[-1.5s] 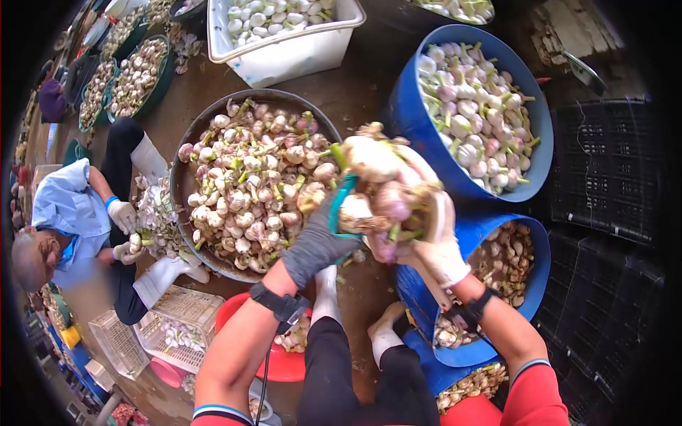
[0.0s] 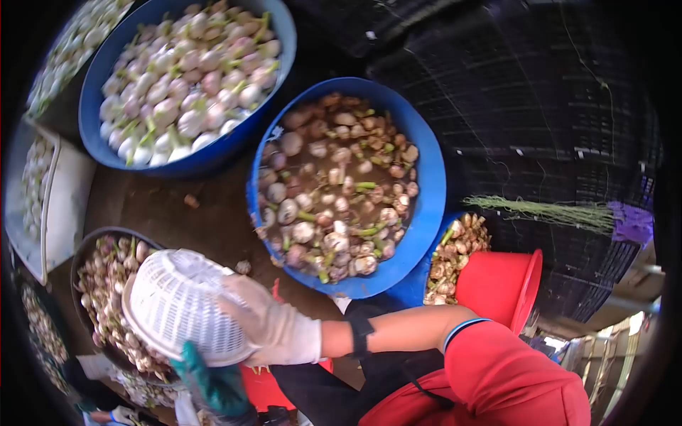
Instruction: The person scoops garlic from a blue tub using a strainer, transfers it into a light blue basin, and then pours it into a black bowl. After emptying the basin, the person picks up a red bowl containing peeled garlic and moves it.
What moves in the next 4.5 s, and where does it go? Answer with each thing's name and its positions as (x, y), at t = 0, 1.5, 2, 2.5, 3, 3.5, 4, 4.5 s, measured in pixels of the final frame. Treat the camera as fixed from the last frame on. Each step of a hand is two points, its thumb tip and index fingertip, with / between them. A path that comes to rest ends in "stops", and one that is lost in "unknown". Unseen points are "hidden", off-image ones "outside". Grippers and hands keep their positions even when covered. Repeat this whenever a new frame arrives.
white plastic strainer: (190, 307) (381, 198) (369, 199) (380, 185) (414, 172) (233, 226) (76, 322) (78, 310)
scoop of garlic bulbs: hidden hidden (349, 184) (366, 183) (399, 187) (237, 258) (95, 336) (109, 331)
left hand: (200, 356)/(175, 340) (337, 130)/(324, 132) (345, 158)/(333, 141) (373, 175)/(358, 147) (412, 189)/(384, 143) (200, 308)/(155, 233) (93, 352)/(78, 340) (126, 360)/(115, 363)
right hand: (244, 357)/(216, 299) (376, 205)/(385, 205) (366, 210)/(376, 201) (385, 206)/(395, 190) (427, 204)/(416, 185) (276, 282)/(260, 216) (92, 324)/(71, 306) (89, 302)/(67, 298)

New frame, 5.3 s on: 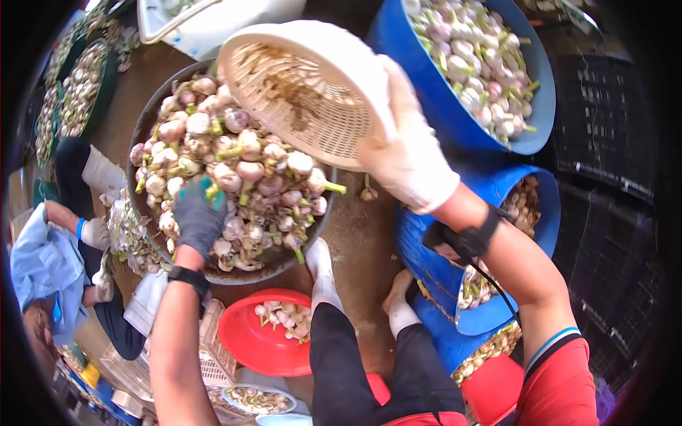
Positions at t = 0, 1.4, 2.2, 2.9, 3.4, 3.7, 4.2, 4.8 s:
white plastic strainer: (307, 94) (506, 263) (495, 255) (495, 256) (530, 265) (550, 261) (362, 155) (125, 197)
scoop of garlic bulbs: hidden hidden (485, 257) (488, 262) (528, 269) (549, 268) (344, 199) (153, 224)
left hand: (227, 198)/(213, 175) (478, 218)/(456, 195) (487, 249)/(467, 229) (496, 271)/(482, 247) (540, 291)/(519, 251) (559, 303)/(545, 245) (398, 289)/(296, 166) (162, 231)/(136, 220)
right hand: (363, 136)/(366, 61) (502, 282)/(514, 268) (493, 272)/(502, 255) (494, 272)/(501, 254) (532, 291)/(536, 265) (553, 299)/(561, 262) (404, 230)/(418, 135) (147, 198)/(117, 198)

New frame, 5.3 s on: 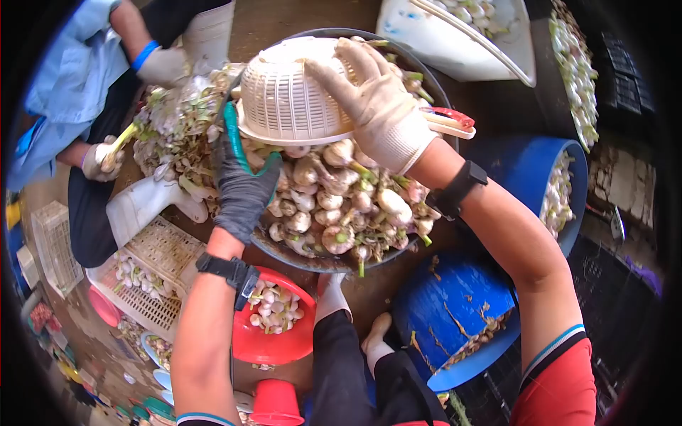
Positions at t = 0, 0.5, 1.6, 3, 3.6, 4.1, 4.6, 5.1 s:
white plastic strainer: (300, 91) (532, 291) (459, 331) (532, 352) (493, 132) (356, 79) (354, 43) (539, 220)
scoop of garlic bulbs: hidden hidden hidden (527, 355) (454, 158) (310, 142) (310, 142) hidden
left hand: (275, 157)/(233, 107) (454, 305)/(463, 270) (490, 314)/(486, 292) (532, 349)/(536, 309) (436, 163)/(399, 100) (275, 216)/(252, 193) (318, 154)/(300, 116) (321, 249)/(322, 210)
right hand: (348, 105)/(310, 66) (528, 331)/(546, 309) (459, 334)/(458, 332) (521, 376)/(535, 351) (505, 179)/(531, 139) (382, 122)/(354, 73) (384, 73)/(390, 14) (538, 266)/(564, 239)

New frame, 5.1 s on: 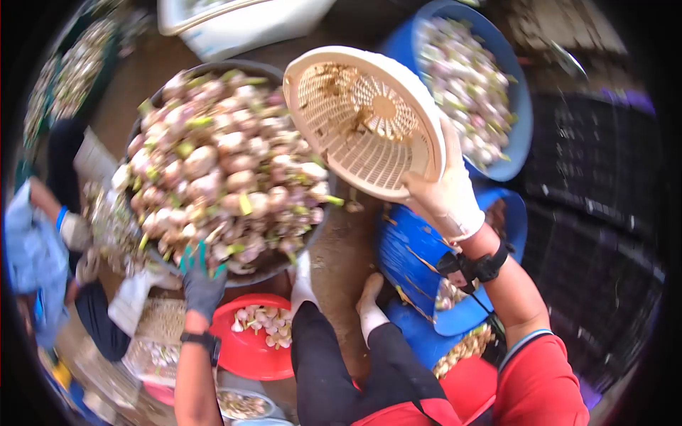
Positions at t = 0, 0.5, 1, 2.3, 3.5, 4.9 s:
white plastic strainer: (364, 120) (506, 283) (480, 260) (476, 261) (427, 235) (218, 98)
scoop of garlic bulbs: hidden hidden hidden (480, 257) (420, 262) (185, 167)
left hand: (221, 268)/(202, 240) (491, 276)/(498, 255) (473, 207)/(465, 187) (477, 263)/(470, 241) (431, 290)/(375, 225) (214, 263)/(196, 237)
right hand: (406, 173)/(435, 114) (501, 298)/(521, 292) (472, 273)/(485, 266) (474, 274)/(477, 262) (445, 271)/(457, 226) (242, 133)/(250, 71)

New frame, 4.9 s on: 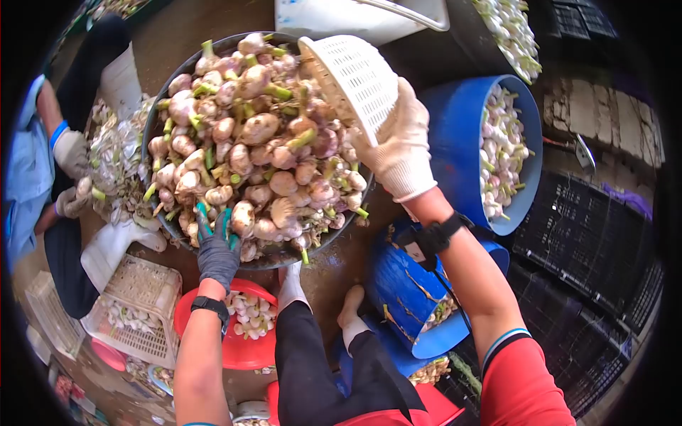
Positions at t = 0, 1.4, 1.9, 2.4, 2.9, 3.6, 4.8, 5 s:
white plastic strainer: (350, 85) (446, 295) (447, 287) (450, 285) (478, 307) (507, 282) (328, 120) (346, 144)
scoop of garlic bulbs: hidden hidden (435, 283) (437, 283) (463, 310) (483, 291) (264, 145) (264, 145)
left hand: (233, 240)/(224, 208) (451, 251)/(439, 237) (454, 276)/(444, 263) (455, 285)/(446, 262) (473, 312)/(467, 288) (498, 315)/(482, 272) (248, 212)/(219, 177) (251, 228)/(219, 199)
right hand: (358, 130)/(393, 80) (441, 302)/(449, 300) (444, 296)/(445, 289) (444, 296)/(450, 287) (477, 318)/(481, 308) (507, 312)/(521, 280) (346, 164)/(384, 110) (367, 199)/(425, 132)

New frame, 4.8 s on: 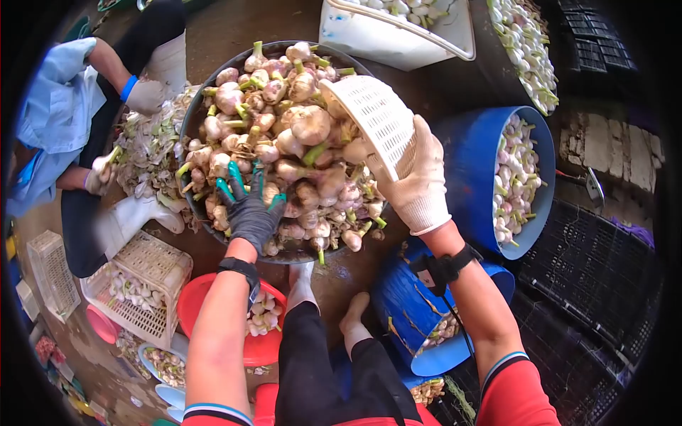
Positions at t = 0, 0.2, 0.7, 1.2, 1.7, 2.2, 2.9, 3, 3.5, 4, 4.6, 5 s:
white plastic strainer: (371, 122) (387, 140) (465, 272) (478, 331) (463, 346) (447, 330) (445, 307) (448, 310) (454, 316) (468, 338) (518, 311) (458, 219)
scoop of garlic bulbs: hidden hidden hidden hidden hidden hidden (445, 299) (447, 302) (452, 314) (470, 336) (516, 311) (441, 222)
left hand: (279, 200)/(258, 164) (281, 215)/(256, 182) (302, 369)/(276, 359) (290, 386)/(271, 375) (429, 351)/(424, 330) (456, 291)/(451, 275) (460, 288)/(444, 279) (458, 293)/(449, 287) (462, 314)/(452, 302) (477, 338)/(472, 321) (520, 325)/(518, 291) (460, 236)/(413, 173)
right hand: (381, 162)/(417, 119) (398, 189)/(449, 137) (480, 301)/(504, 272) (478, 354)/(497, 341) (458, 355)/(474, 353) (438, 342)/(446, 341) (442, 317)/(444, 313) (446, 318)/(447, 313) (450, 329)/(455, 321) (465, 354)/(474, 340) (508, 342)/(526, 313) (466, 259)/(487, 213)

